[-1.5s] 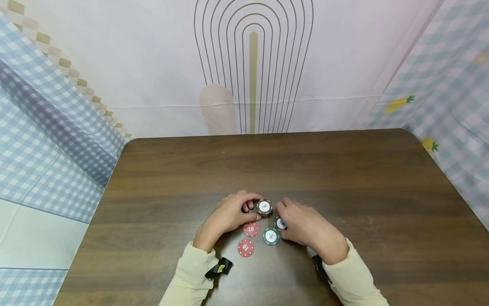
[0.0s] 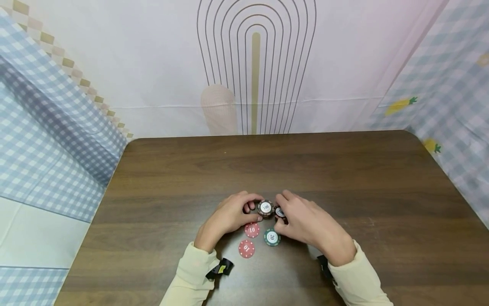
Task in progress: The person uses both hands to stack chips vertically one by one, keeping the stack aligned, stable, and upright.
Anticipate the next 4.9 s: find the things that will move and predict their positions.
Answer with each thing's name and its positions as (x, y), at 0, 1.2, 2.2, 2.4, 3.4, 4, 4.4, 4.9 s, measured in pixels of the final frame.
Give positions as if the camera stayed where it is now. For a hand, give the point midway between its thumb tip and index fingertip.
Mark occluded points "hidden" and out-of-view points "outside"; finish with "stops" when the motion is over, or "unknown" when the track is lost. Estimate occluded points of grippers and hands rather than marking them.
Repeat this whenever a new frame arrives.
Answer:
black poker chip: (280, 212) (267, 205) stops
right hand: (284, 217) (271, 208) (271, 207) (275, 202) (260, 210) (255, 228) stops

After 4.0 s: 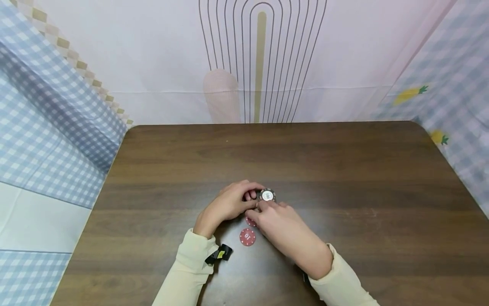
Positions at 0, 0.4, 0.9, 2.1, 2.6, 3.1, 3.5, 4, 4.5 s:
red poker chip: (251, 220) (251, 216) (251, 215) (251, 226) (256, 212) (267, 197) stops
right hand: (257, 218) (253, 220) (253, 219) (254, 224) (260, 208) (273, 199) stops

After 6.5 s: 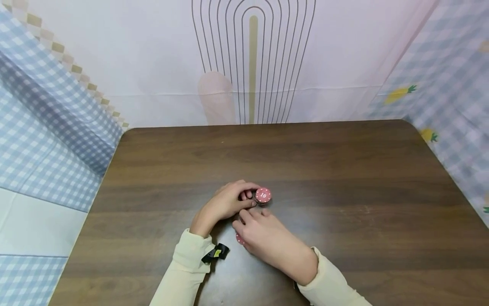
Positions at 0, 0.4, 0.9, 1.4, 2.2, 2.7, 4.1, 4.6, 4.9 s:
red poker chip: (241, 237) (239, 241) hidden hidden (239, 222) (253, 199) (262, 196) stops
right hand: (242, 231) (242, 235) (244, 236) (246, 238) (244, 220) (255, 197) (263, 197) (263, 198) (266, 205)

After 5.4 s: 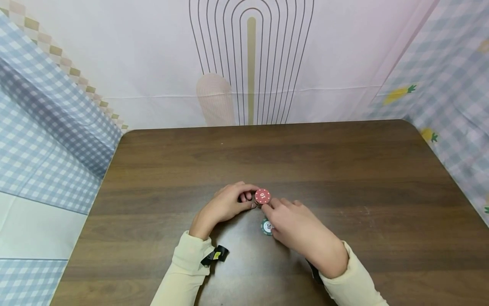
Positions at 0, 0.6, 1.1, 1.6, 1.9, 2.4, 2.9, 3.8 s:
green poker chip: (268, 227) hidden hidden hidden (261, 232) (261, 219) (261, 201) (261, 196)
right hand: (273, 220) (267, 225) (265, 224) (265, 229) (265, 230) (265, 214) (265, 202) (262, 196)

